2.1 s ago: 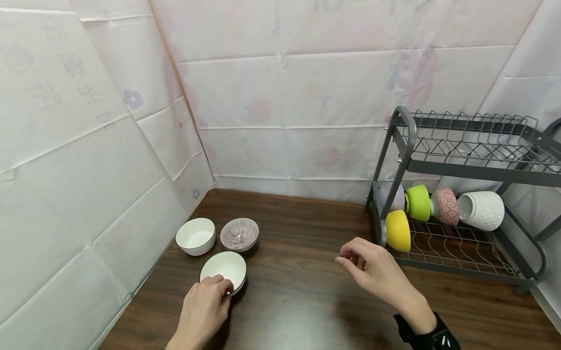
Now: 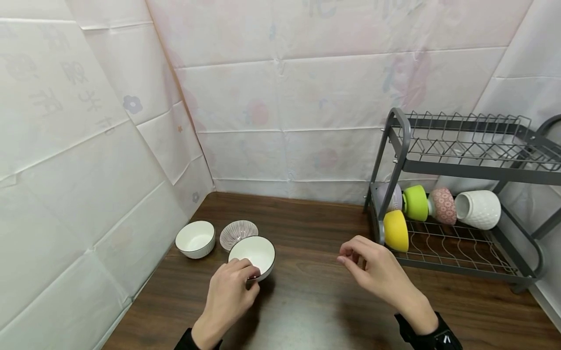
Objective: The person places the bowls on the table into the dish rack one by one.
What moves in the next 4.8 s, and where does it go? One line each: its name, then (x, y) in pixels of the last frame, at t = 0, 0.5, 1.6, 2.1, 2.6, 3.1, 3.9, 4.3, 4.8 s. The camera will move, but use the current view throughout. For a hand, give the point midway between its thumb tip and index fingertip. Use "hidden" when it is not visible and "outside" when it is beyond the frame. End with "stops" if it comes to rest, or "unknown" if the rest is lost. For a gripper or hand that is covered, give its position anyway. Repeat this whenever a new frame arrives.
smooth white bowl with dark rim: (252, 257) (264, 253) (296, 247) (311, 243) (317, 240) (320, 236) (348, 232) (377, 224) (423, 226)
left hand: (246, 282) (259, 277) (289, 274) (304, 270) (308, 267) (311, 262) (324, 244) (334, 243) (338, 248)
right hand: (334, 260) (334, 260) (325, 263) (324, 263) (325, 266) (327, 261) (357, 253) (394, 245) (441, 247)

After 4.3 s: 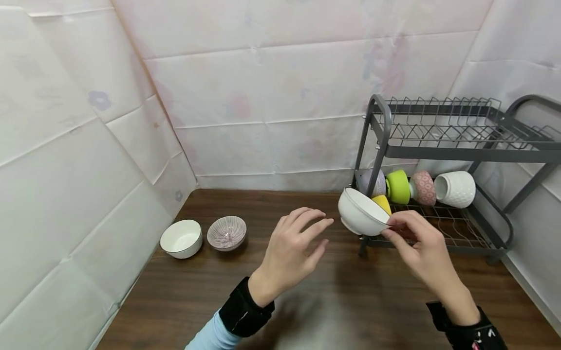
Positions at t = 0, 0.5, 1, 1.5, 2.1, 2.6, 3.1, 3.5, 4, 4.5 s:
smooth white bowl with dark rim: (363, 212) (406, 211) (422, 205) (413, 213) stops
left hand: (322, 233) (326, 238) (324, 238) (322, 237) (322, 237) (322, 237) (322, 238) (318, 238) (290, 249) (285, 257)
right hand: (380, 231) (423, 229) (432, 221) (421, 217) (416, 219) (417, 220) (421, 216) (385, 224) (342, 245) (329, 254)

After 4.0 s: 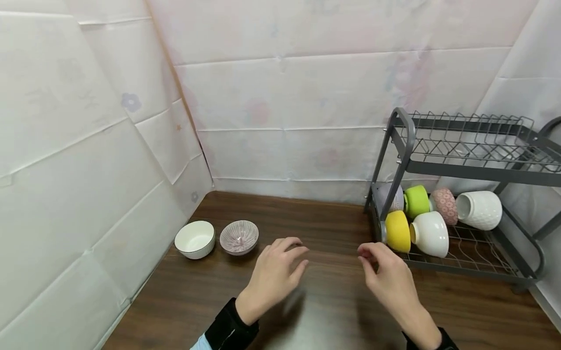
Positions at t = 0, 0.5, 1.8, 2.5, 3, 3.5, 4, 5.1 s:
ribbed white bowl: (195, 239) (195, 239) (195, 239) (196, 239) (196, 241) (202, 241) (203, 235) (242, 230)
left hand: (301, 258) (295, 265) (194, 253) (190, 254) (187, 253) (192, 252) (192, 246) (231, 240)
right hand: (355, 258) (342, 267) (338, 269) (338, 269) (338, 269) (339, 268) (339, 268) (344, 264)

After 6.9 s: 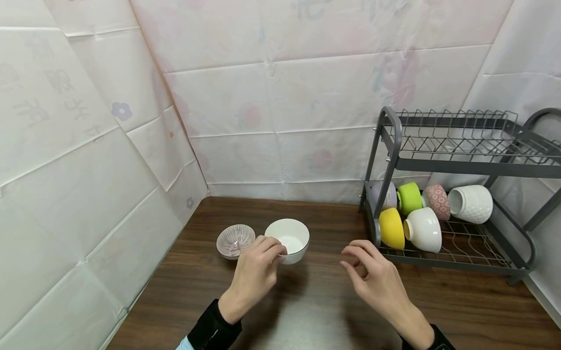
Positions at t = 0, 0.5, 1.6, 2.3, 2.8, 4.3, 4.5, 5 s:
ribbed white bowl: (288, 240) (307, 247) (323, 249) (331, 244) (347, 234) (461, 200) (465, 201) (465, 217)
left hand: (276, 257) (294, 265) (311, 267) (319, 261) (314, 243) (309, 245) stops
right hand: (336, 262) (326, 266) (327, 269) (338, 265) (359, 252) (475, 216) (479, 215) (478, 220)

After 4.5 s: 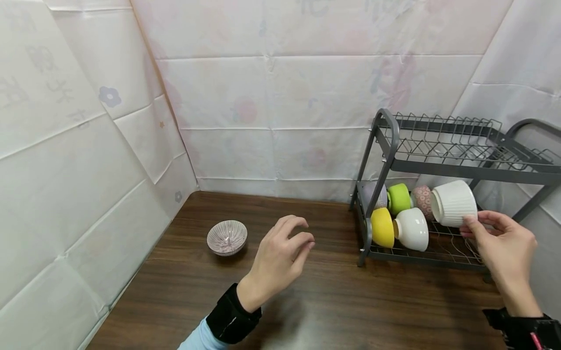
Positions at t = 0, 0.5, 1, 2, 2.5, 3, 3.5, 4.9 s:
ribbed white bowl: (454, 203) (453, 218) (445, 233) (445, 234) (446, 234) (447, 235) (451, 233) (451, 233)
left hand: (305, 244) (304, 245) (303, 245) (305, 246) (305, 246) (305, 246) (304, 245) (293, 239)
right hand: (466, 216) (464, 221) (455, 233) (454, 237) (461, 237) (457, 229) (391, 232) (356, 244)

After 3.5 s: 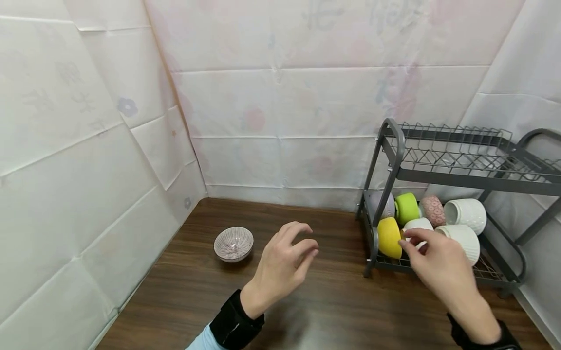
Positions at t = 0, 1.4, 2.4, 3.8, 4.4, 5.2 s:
pink striped bowl: (233, 244) (233, 244) (236, 242) (236, 241) (235, 243) (243, 238)
left hand: (309, 252) (297, 245) (225, 259) (224, 258) (222, 256) (229, 254)
right hand: (397, 240) (361, 252) (356, 252) (353, 255) stops

